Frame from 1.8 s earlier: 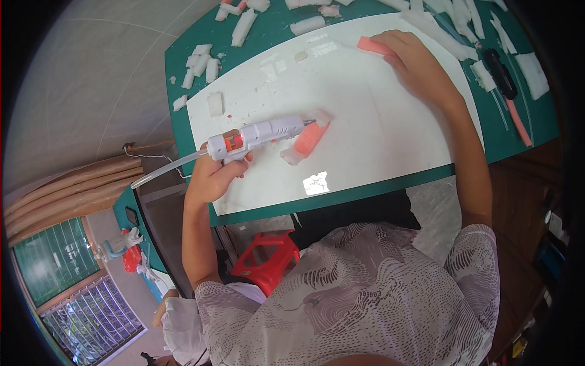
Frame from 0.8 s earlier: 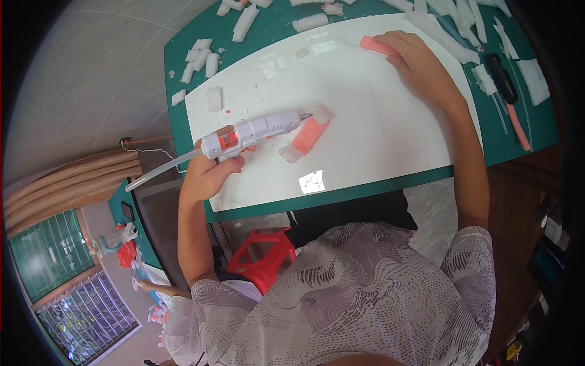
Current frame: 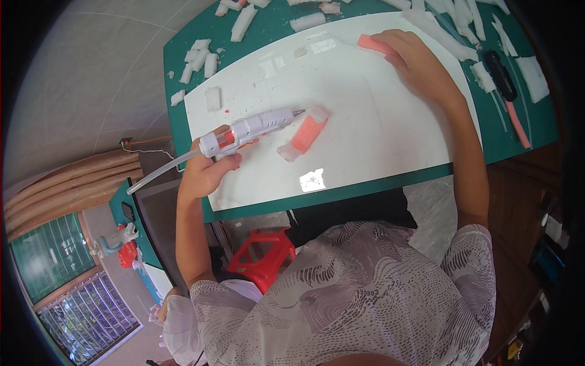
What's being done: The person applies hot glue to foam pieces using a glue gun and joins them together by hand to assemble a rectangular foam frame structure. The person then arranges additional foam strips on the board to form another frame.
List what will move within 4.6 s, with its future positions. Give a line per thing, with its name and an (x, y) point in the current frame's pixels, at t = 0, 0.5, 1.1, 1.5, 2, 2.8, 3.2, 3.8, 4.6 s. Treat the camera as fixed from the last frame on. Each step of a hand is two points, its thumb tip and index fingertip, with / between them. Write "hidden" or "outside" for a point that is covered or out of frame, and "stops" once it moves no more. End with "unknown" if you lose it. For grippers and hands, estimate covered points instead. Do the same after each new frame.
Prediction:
white hot glue gun: (247, 130) (216, 173) (229, 174) (230, 173) (223, 169) (218, 161) (203, 158) (235, 147) (235, 147)
pink foam strip: (373, 44) (375, 44) (375, 44) (374, 44) (375, 44) (375, 44) (376, 43) (352, 66) (294, 126)
left hand: (234, 160)/(237, 133) (205, 200)/(213, 172) (218, 201)/(228, 178) (219, 199)/(227, 178) (213, 196)/(222, 174) (209, 188)/(216, 169) (205, 186)/(207, 156) (222, 178)/(220, 152) (293, 144)/(266, 113)
right hand: (391, 53)/(378, 37) (393, 53)/(380, 37) (393, 53)/(379, 37) (392, 53)/(380, 37) (393, 53)/(380, 37) (392, 54)/(378, 37) (391, 52)/(379, 36) (371, 76)/(356, 57) (318, 128)/(289, 121)

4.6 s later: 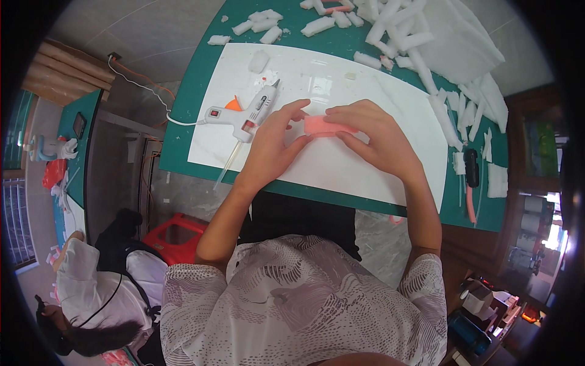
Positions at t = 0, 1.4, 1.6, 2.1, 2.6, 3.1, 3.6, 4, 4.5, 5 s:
left hand: (309, 138)/(306, 102) (307, 134)/(305, 115) stops
right hand: (346, 135)/(330, 117) (347, 134)/(341, 96) (350, 133)/(345, 99) (349, 134)/(352, 119) (350, 132)/(353, 117) (351, 133)/(355, 119) (350, 134)/(353, 118) stops

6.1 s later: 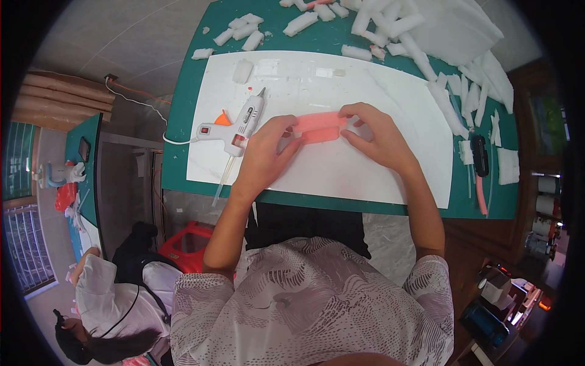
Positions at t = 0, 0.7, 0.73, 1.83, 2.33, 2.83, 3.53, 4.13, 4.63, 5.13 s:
pink foam strip: (320, 121) (323, 105) (324, 104) (313, 112) (233, 80) outside outside stops
pink foam piece with white ends: (320, 135) (322, 136) (322, 136) (315, 148) (247, 110) (286, 7) (313, 4) stops
left hand: (300, 142)/(293, 121) (301, 152)/(287, 108) (302, 154)/(286, 106) (294, 157)/(276, 107) (235, 125)/(204, 84) (271, 11)/outside (294, 11)/outside (188, 129)/(184, 113) (219, 188)/(218, 176) (298, 216)/(303, 210)

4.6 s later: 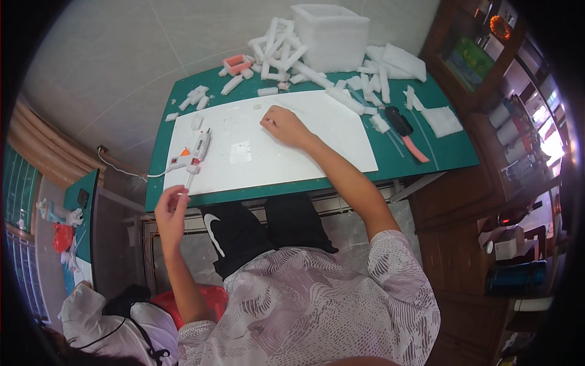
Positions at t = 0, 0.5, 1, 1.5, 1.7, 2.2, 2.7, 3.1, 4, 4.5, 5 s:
long white foam strip: hidden hidden hidden hidden hidden (374, 82) (383, 81) (390, 75) (378, 92) (368, 87) (349, 76)
long white foam strip: hidden hidden hidden hidden hidden hidden (391, 76) (395, 69) (382, 85) (373, 81) (343, 64)
left hand: (183, 196)/(182, 188) (249, 219)/(252, 215) (287, 216)/(292, 212) (276, 210)/(281, 214) (276, 209)/(280, 212) (272, 207)/(275, 207) (276, 209)/(278, 208) stops
right hand: (262, 124)/(264, 124) (270, 115)/(271, 114) (275, 115)/(277, 116) (275, 120)/(277, 121) (279, 118)/(281, 117) (368, 92)/(376, 82) (399, 85)/(398, 84) (404, 86)/(403, 81) (389, 98)/(394, 87) (379, 101)/(383, 90) (355, 75)/(354, 70)

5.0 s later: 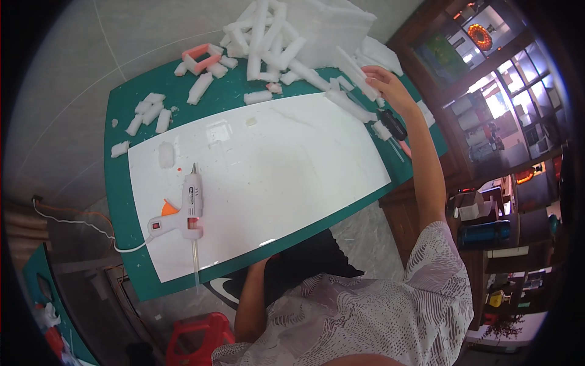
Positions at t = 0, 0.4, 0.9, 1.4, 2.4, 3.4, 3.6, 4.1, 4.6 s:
long white foam strip: (358, 81) (308, 139) (287, 135) (281, 144) (289, 149) stops
long white foam strip: (356, 68) (300, 125) (292, 127) (281, 138) (283, 144) stops
short white foam block: hidden (345, 82) (345, 82) (345, 82) (345, 82) (332, 73) (333, 76) (353, 87) (362, 108)
left hand: (271, 228)/(268, 222) (270, 228)/(267, 221) (262, 225)/(259, 219) (252, 227)/(247, 221) (276, 220)/(274, 218) (324, 222)/(322, 215) (320, 222)/(318, 215) (312, 221)/(305, 215) (310, 218)/(301, 218)
right hand: (365, 81)/(358, 72) (327, 141)/(318, 121) (301, 144)/(297, 128) (295, 155)/(286, 128) (322, 113)/(317, 98) (333, 83)/(334, 74) (331, 84)/(333, 80) (358, 97)/(359, 97) (362, 120)/(361, 109)

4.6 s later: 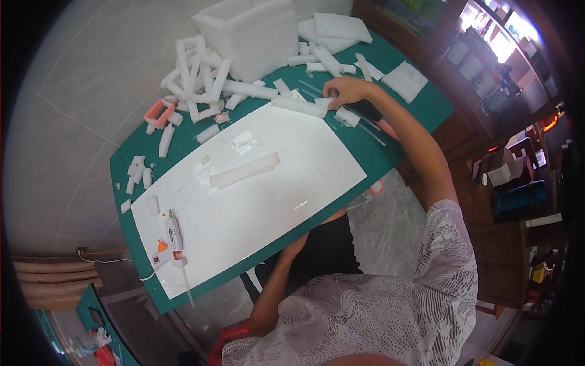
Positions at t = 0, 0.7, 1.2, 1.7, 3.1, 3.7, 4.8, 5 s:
short white foam block: (327, 97) (308, 100) (202, 179) stops
short white foam block: (324, 103) (306, 110) (241, 188) (241, 188) (245, 185) (243, 205) (250, 159) (239, 166)
left hand: (309, 222)/(303, 223) (306, 223)/(302, 215) (291, 233)/(288, 227) (285, 240)/(280, 234) (287, 234)/(283, 228) stops
right hand: (331, 110)/(329, 98) (323, 105)/(319, 93) (241, 148)/(231, 139) (241, 158)/(232, 146) (255, 189)/(245, 179) (256, 209)/(242, 199) (247, 166)/(241, 155) (232, 177)/(227, 160)

